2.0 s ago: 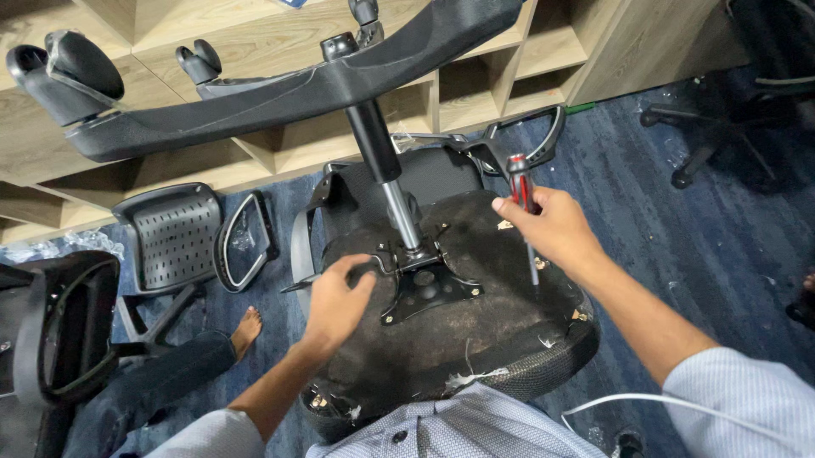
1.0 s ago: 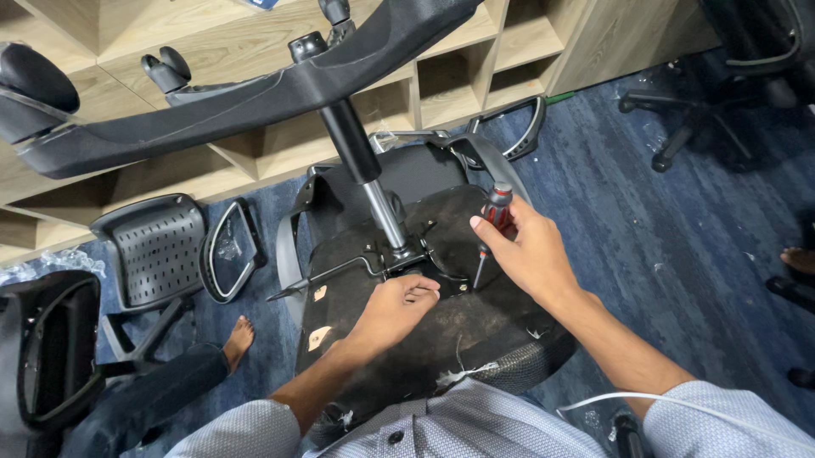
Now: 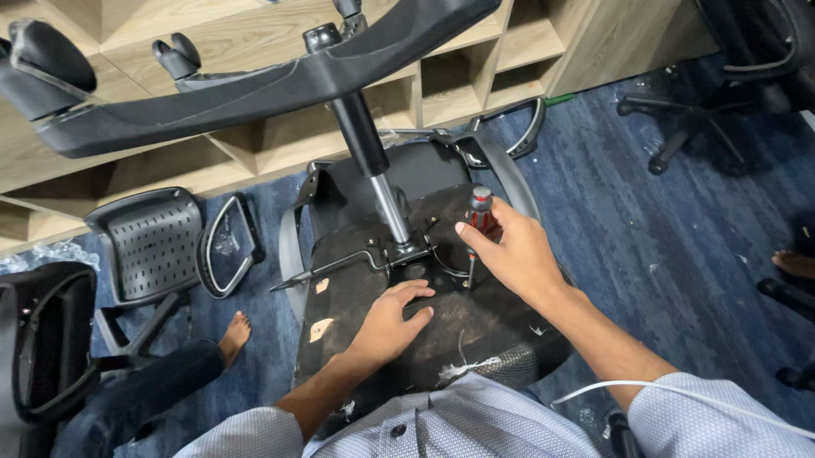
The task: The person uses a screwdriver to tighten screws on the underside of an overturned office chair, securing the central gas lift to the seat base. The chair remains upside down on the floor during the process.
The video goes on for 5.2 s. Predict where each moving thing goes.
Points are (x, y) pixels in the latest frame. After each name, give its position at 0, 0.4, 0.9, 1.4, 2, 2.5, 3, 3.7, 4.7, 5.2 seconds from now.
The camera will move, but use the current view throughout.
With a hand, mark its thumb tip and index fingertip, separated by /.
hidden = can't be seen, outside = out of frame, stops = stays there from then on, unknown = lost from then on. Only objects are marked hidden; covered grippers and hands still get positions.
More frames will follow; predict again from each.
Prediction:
red and gray screwdriver: (476, 233) (505, 212) (476, 223) (462, 222) (455, 226) (460, 228) (453, 228) (459, 225) stops
left hand: (428, 314)/(429, 296) (423, 315)/(421, 299) (437, 297)/(436, 280) (465, 285)/(463, 270) (463, 289)/(461, 279) (467, 290)/(461, 284) (466, 289)/(461, 278) (464, 285)/(463, 277) stops
right hand: (461, 230)/(469, 219) (491, 204)/(505, 197) (462, 216)/(472, 201) (453, 226)/(465, 175) (437, 201)/(445, 178) (448, 203)/(453, 187) (431, 196)/(442, 183) (442, 189)/(450, 178) (443, 184)/(445, 173) (446, 182)/(454, 169)

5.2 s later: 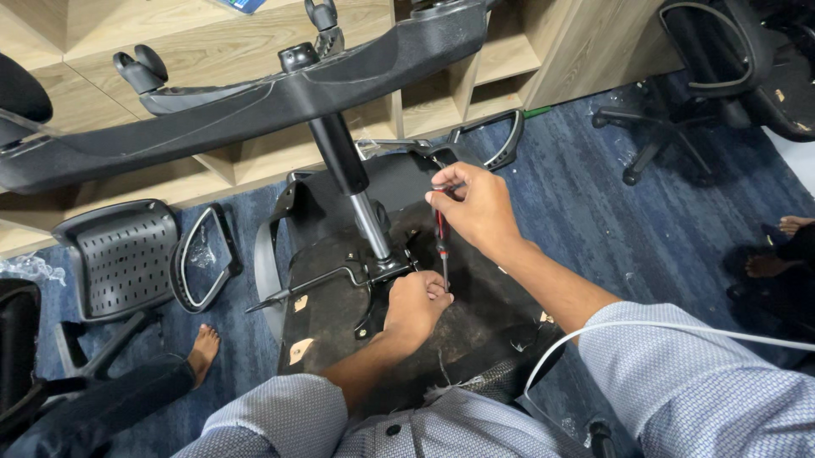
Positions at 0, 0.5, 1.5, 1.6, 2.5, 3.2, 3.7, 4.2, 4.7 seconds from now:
right hand: (430, 197)/(438, 184) (432, 198)/(441, 190) (424, 198)/(436, 188) (423, 198)/(441, 188) (423, 197)/(426, 178) (431, 193)/(436, 182) (433, 194)/(439, 185) (420, 194)/(435, 185) (414, 195)/(428, 187)

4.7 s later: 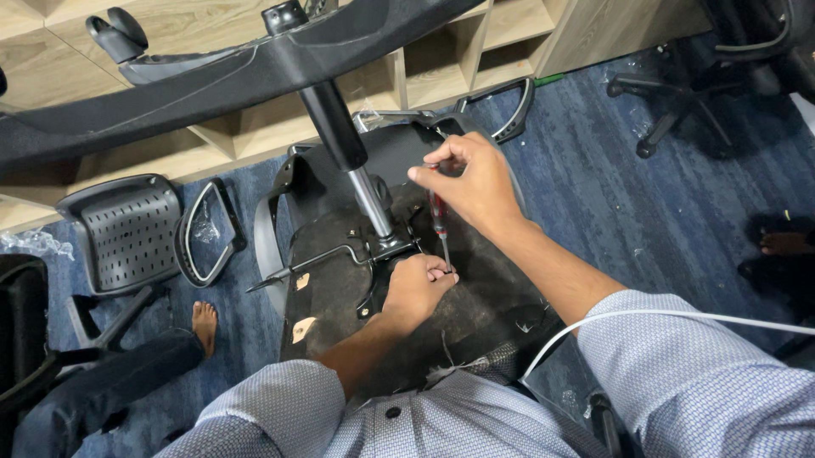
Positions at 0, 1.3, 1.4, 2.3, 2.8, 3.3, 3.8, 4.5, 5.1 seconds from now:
right hand: (416, 173)/(431, 164) (425, 172)/(434, 165) (429, 171)/(431, 164) (420, 172)/(434, 164) (421, 174)/(432, 164) (425, 174)/(435, 163) (427, 172)/(429, 160) (434, 174)/(438, 163) (429, 169)/(433, 159)

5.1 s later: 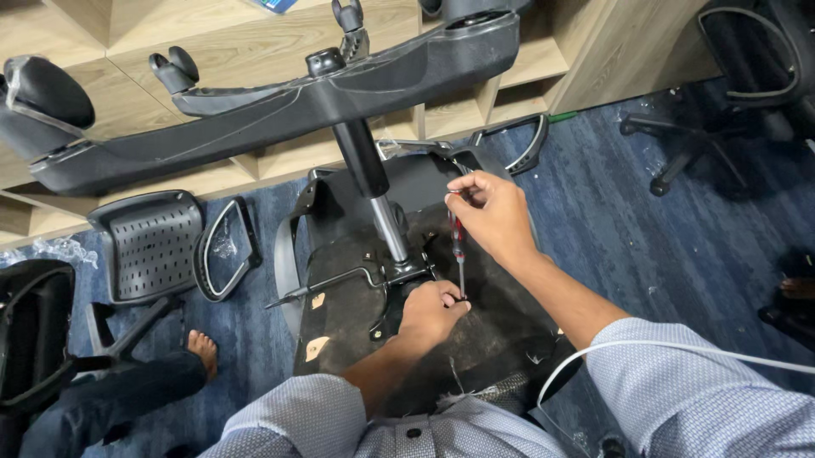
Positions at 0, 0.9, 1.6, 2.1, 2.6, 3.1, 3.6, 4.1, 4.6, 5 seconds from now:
right hand: (450, 199)/(454, 190) (432, 202)/(439, 196) (431, 201)/(441, 197) (437, 200)/(446, 196) (457, 195)/(468, 191) (464, 193)/(468, 188) (459, 195)/(456, 185) (445, 203)/(448, 190) (437, 201)/(444, 189) (432, 204)/(439, 197)

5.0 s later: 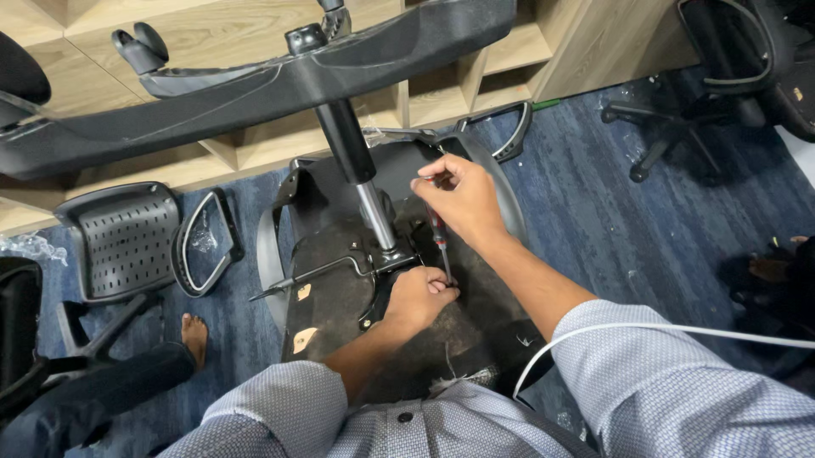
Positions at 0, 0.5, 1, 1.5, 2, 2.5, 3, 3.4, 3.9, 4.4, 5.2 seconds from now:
right hand: (420, 190)/(427, 182) (440, 176)/(440, 170) (437, 176)/(442, 171) (444, 177)/(443, 171) (447, 176)/(449, 166) (433, 179)/(442, 175) (431, 184)/(440, 177) (440, 178)/(438, 168) (435, 180)/(441, 173) (426, 180)/(436, 172) (447, 175)/(448, 165)

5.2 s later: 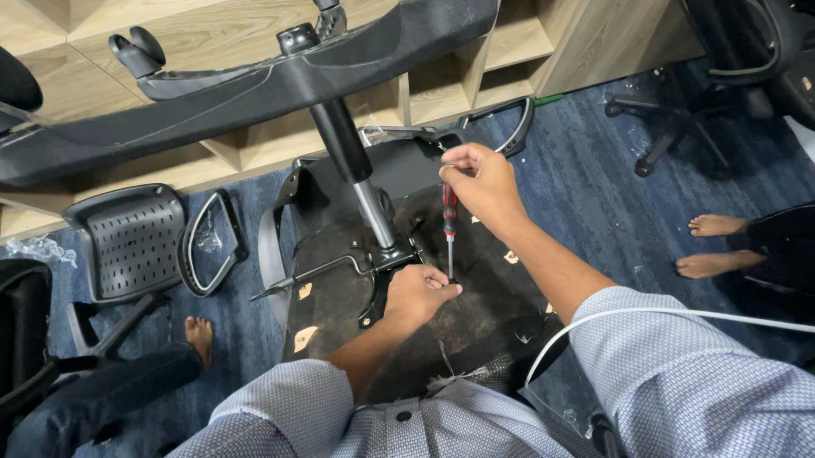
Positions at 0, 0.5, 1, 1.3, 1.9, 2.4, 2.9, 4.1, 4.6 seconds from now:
right hand: (443, 171)/(444, 161) (438, 171)/(443, 158) (435, 171)/(438, 160) (428, 171)/(435, 164) (430, 168)/(436, 163) (433, 172)/(440, 166) (429, 173)/(435, 166) (434, 172)/(433, 163) (423, 173)/(423, 164)

